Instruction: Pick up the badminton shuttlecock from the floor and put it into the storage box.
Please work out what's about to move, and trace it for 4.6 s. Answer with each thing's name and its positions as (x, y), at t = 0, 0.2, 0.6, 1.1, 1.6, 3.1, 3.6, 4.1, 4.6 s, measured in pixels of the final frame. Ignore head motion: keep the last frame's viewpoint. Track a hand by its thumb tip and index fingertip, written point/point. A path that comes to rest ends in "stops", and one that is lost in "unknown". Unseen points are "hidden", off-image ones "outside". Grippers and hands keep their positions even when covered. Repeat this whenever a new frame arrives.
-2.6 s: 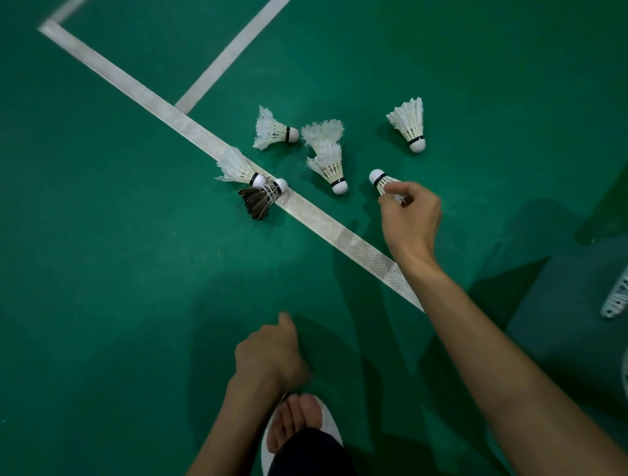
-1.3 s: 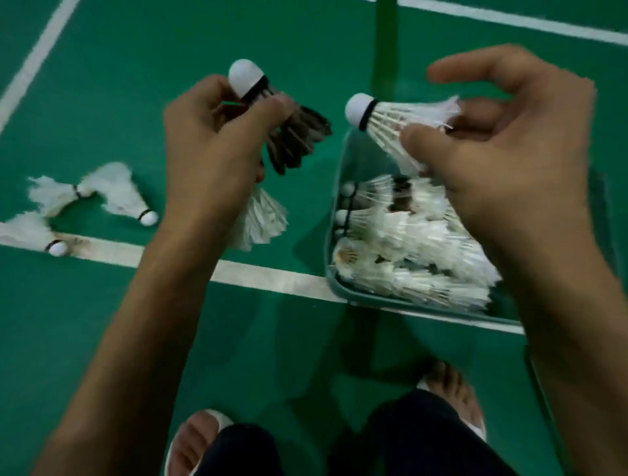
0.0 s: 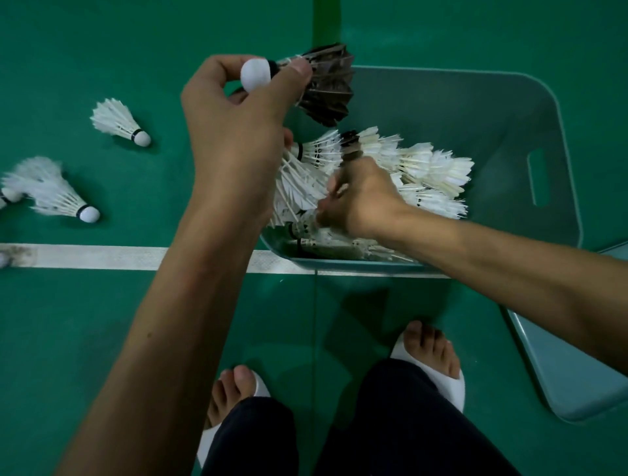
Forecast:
black-feathered shuttlecock: (304, 83) (316, 84) (333, 88) (338, 102) (359, 109) (357, 226) (355, 220) stops
white shuttlecock: (316, 228) (323, 231) (327, 238) (336, 235) (334, 239) hidden (333, 238) (326, 231) (332, 220)
white shuttlecock: (294, 186) (301, 187) (309, 192) (312, 200) (318, 205) (410, 165) (378, 206) (375, 223) (378, 226)
left hand: (301, 68)/(270, 83) (312, 69)/(282, 83) (327, 79)/(301, 93) (333, 93)/(308, 107) (351, 97)/(332, 112) (381, 156)/(372, 146) (325, 200)/(327, 195) (323, 199)/(333, 192) (312, 220)/(326, 207)
right hand: (320, 219)/(328, 209) (332, 235)/(334, 225) (331, 237)/(334, 228) (345, 221)/(334, 222) (453, 85)/(435, 93) (413, 150)/(430, 172) (375, 222)/(376, 222) (384, 236)/(387, 220) (388, 244)/(391, 228)

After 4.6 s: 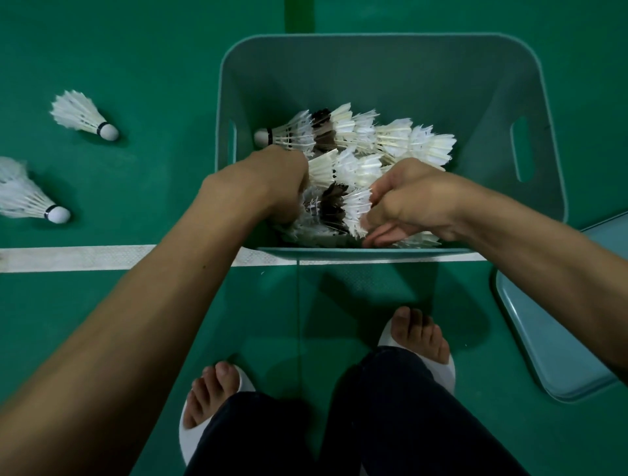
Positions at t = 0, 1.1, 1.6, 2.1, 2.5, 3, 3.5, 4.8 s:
black-feathered shuttlecock: (328, 207) (346, 208) (340, 217) stops
white shuttlecock: (304, 206) (316, 207) (310, 219) stops
white shuttlecock: (356, 210) (374, 210) (367, 218) stops
white shuttlecock: (83, 116) (83, 116) (83, 116) (83, 116) (83, 116) (83, 147) (27, 98) (425, 214)
white shuttlecock: (35, 202) (35, 202) (35, 202) (35, 202) (35, 202) (35, 202) (56, 209) (372, 144)
white shuttlecock: hidden hidden outside outside outside (26, 250) (18, 261) hidden
frayed white shuttlecock: (11, 172) (11, 172) (11, 172) (11, 172) (11, 172) (11, 172) (23, 186) (214, 183)
left hand: (285, 208)/(301, 193) (305, 230)/(294, 200) (291, 190)/(317, 156) (96, 209)/(89, 195) outside outside (0, 214)/(9, 208) (361, 124)/(350, 134)
right hand: (365, 229)/(368, 211) (361, 209)/(388, 217) (399, 126)/(422, 169) (58, 188)/(112, 190) (71, 193)/(60, 150) (75, 141)/(72, 126) (11, 82)/(19, 72) (446, 200)/(452, 213)

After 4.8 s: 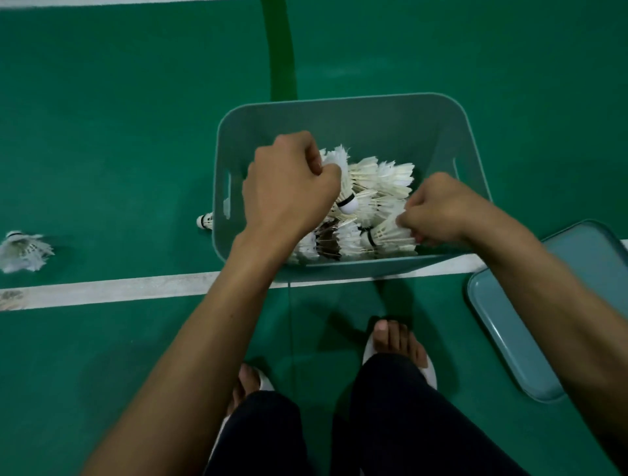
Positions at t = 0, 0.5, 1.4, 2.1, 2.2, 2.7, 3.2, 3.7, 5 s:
black-feathered shuttlecock: (327, 240) (327, 240) (327, 240) (308, 243) (304, 242) (312, 242) (327, 241) (318, 244) (325, 234)
white shuttlecock: (349, 238) (349, 238) (349, 238) (322, 242) (317, 241) (325, 246) (343, 243) (335, 245) (344, 241)
white shuttlecock: (389, 234) (369, 236) (346, 242) (340, 242) (332, 242) (342, 246) (358, 242) (351, 244) (362, 242)
white shuttlecock: (339, 180) (336, 177) (374, 207) (373, 238) (362, 240) (364, 245) (377, 242) (373, 242) (382, 241)
white shuttlecock: hidden hidden (331, 202) (214, 216) (213, 216) (222, 217) (231, 218) (221, 225) (324, 188)
left hand: (326, 166)/(319, 174) (314, 164)/(311, 173) (344, 183)/(346, 188) (287, 228)/(280, 216) (288, 226)/(280, 216) (292, 248)/(282, 231) (305, 230)/(296, 212) (290, 253)/(289, 234) (361, 125)/(350, 162)
right hand: (407, 221)/(413, 231) (383, 233)/(387, 234) (364, 193)/(362, 151) (382, 238)/(390, 237) (373, 241)/(383, 237) (374, 239)/(379, 246) (380, 235)/(383, 233) (378, 232)/(378, 232) (397, 190)/(406, 202)

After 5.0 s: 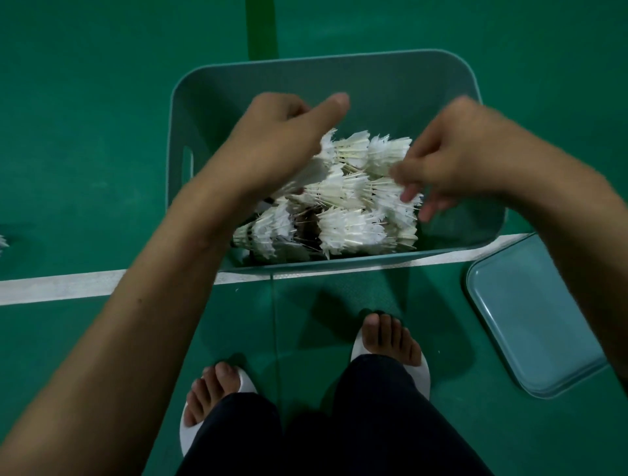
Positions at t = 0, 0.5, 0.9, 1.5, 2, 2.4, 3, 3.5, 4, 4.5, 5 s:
black-feathered shuttlecock: (307, 231) (307, 231) (307, 231) (307, 231) (307, 231) (307, 231) (307, 231) (307, 231) (307, 231) (296, 223) (307, 221)
white shuttlecock: (265, 232) (265, 232) (265, 232) (265, 232) (265, 232) (265, 232) (265, 232) (265, 232) (263, 233) (271, 225) (282, 223)
white shuttlecock: (306, 169) (385, 144) (437, 158) (420, 164) (397, 177) (401, 181) (391, 188) stops
left hand: (344, 91)/(332, 139) (373, 60)/(393, 116) (403, 217)/(408, 182) (392, 191)/(384, 173) (377, 181)/(388, 151) (244, 178)/(249, 163) (270, 193)/(262, 180) (250, 188)/(253, 169) (240, 234)/(234, 208) (254, 242)/(250, 230) (260, 224)/(259, 203)
right hand: (389, 173)/(400, 186) (401, 148)/(409, 153) (449, 148)/(468, 121) (438, 164)/(449, 161) (418, 175)/(413, 186) (423, 177)/(422, 179) (418, 174)/(417, 160) (429, 167)/(425, 158) (366, 219)/(396, 221) (385, 228)/(382, 232) (389, 215)/(371, 220)

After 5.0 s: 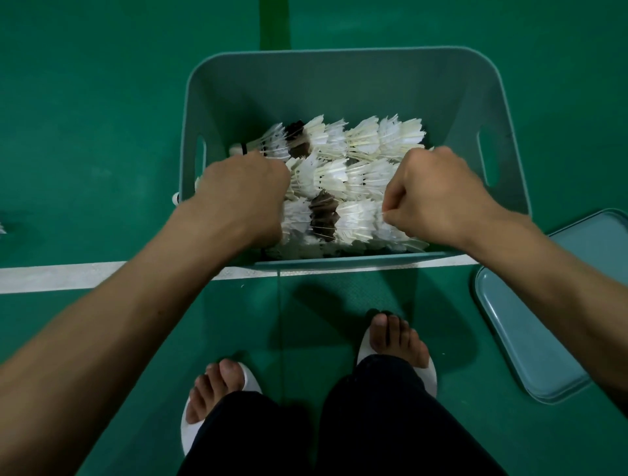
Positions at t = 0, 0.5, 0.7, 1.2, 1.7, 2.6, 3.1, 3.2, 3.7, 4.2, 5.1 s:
white shuttlecock: (294, 218) (273, 223) stops
frayed white shuttlecock: outside outside outside outside (118, 175) (205, 156) (212, 48) (285, 96) (328, 147) (374, 141) (419, 226)
frayed white shuttlecock: (185, 195) (185, 195) (185, 195) (185, 195) (185, 195) (230, 62) (357, 132) (361, 137) (373, 136) (483, 112) (502, 110)
left hand: (272, 218)/(272, 196) (264, 204)/(266, 177) (164, 146)/(155, 139) (3, 217)/outside (87, 159)/(89, 150) (191, 173)/(179, 162) (203, 96)/(171, 78) (280, 132)/(253, 116) (324, 174)/(313, 151) (364, 163)/(368, 133) (418, 215)/(445, 197)
right hand: (404, 214)/(386, 218) (373, 183)/(405, 189) (224, 107)/(263, 138) (117, 211)/(134, 190) (140, 164)/(142, 167) (211, 30)/(212, 4) (339, 101)/(343, 93) (358, 115)/(363, 111) (376, 141)/(393, 144) (506, 108)/(545, 99) (547, 108)/(550, 95)

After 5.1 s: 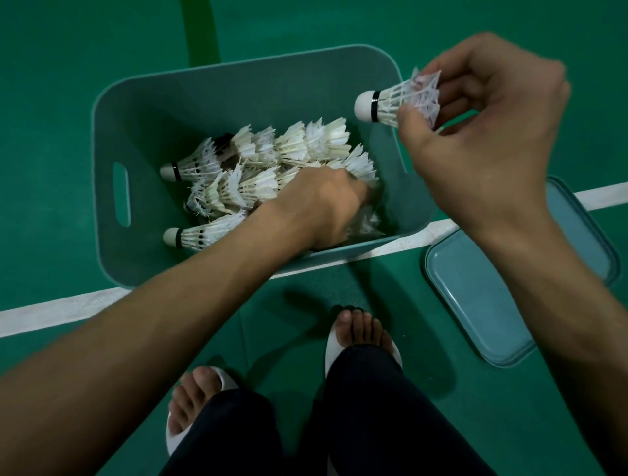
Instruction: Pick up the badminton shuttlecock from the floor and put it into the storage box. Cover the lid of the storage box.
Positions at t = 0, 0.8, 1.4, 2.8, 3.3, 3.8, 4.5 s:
frayed white shuttlecock: (361, 218) (336, 200) (340, 203) (339, 222) hidden hidden hidden
frayed white shuttlecock: (400, 102) (363, 195) (354, 197) (363, 215) hidden hidden hidden
teal plastic box lid: (522, 272) (522, 272) (522, 272) (558, 257) (346, 139) (293, 175) (287, 172)
left hand: (350, 209)/(375, 188) (339, 222)/(349, 185) (350, 234)/(343, 196) (452, 318)/(487, 264) (89, 130)/(64, 87) (104, 179)/(112, 150) (158, 169)/(113, 108)
right hand: (418, 99)/(421, 87) (364, 200)/(349, 192) (363, 179)/(377, 168) outside (513, 108)/(506, 102) (414, 135)/(416, 151) (396, 125)/(386, 62)

